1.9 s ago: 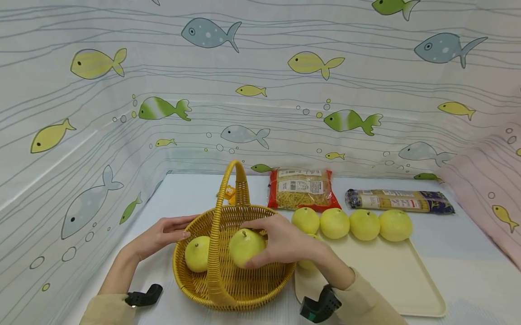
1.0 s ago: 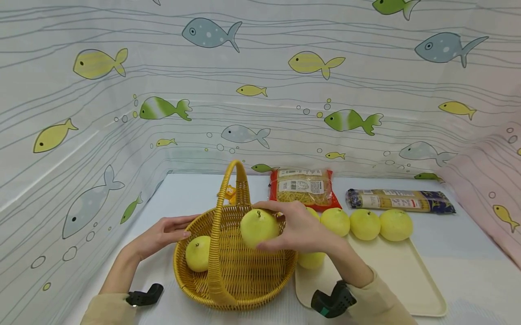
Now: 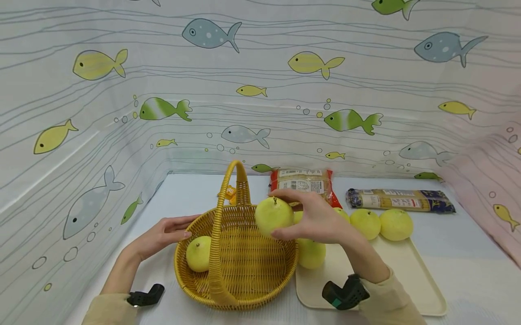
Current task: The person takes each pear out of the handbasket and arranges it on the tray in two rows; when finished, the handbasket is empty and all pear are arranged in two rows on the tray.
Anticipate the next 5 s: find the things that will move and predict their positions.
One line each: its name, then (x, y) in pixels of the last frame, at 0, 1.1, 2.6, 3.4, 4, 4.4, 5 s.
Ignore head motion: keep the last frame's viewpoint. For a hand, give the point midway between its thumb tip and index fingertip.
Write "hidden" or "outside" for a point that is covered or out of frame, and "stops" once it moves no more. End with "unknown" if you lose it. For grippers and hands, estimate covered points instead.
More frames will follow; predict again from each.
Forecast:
yellow-green pear: (274, 218) (312, 216) (345, 224) (343, 236) (341, 250) (342, 254) (344, 254)
right hand: (266, 215) (308, 211) (340, 221) (337, 234) (336, 250) (337, 255) (344, 252)

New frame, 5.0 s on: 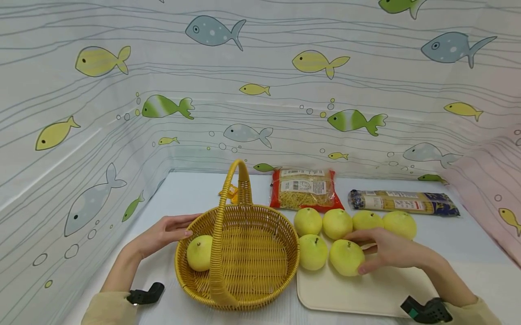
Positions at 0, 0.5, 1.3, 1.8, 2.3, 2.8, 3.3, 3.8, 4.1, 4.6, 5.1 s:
right hand: (346, 254) (346, 253) (345, 252) (346, 250) (347, 242) (335, 224) (297, 224) (254, 234) (239, 240) (213, 248) (198, 249)

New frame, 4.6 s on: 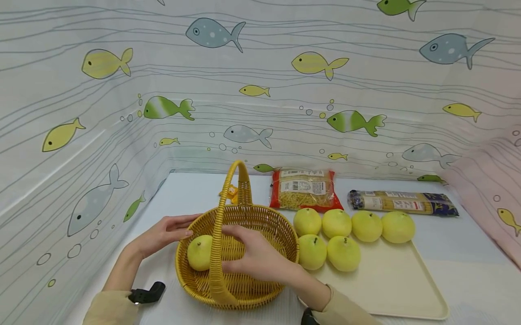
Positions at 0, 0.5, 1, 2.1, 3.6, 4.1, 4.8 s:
yellow-green pear: (202, 253) (202, 253) (202, 253) (202, 254) (205, 271) (207, 274) (211, 276)
right hand: (213, 248) (198, 249) (199, 256) (200, 262) (203, 277) (205, 280) (211, 278)

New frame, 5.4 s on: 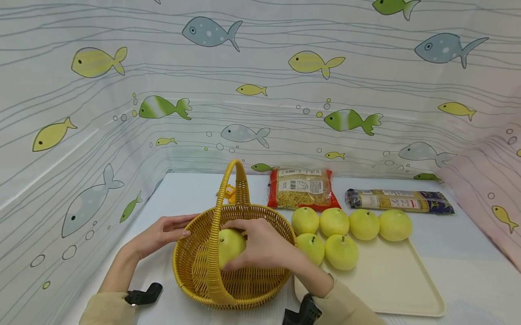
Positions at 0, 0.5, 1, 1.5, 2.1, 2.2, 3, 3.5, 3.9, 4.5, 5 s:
yellow-green pear: (229, 248) (235, 240) (244, 230) (257, 218) (270, 207) (272, 206) (319, 206) (350, 212) (363, 219) (373, 225) (378, 237)
right hand: (217, 252) (224, 241) (234, 230) (247, 217) (262, 205) (265, 203) (315, 201) (344, 206) (356, 211) (369, 221) (373, 235)

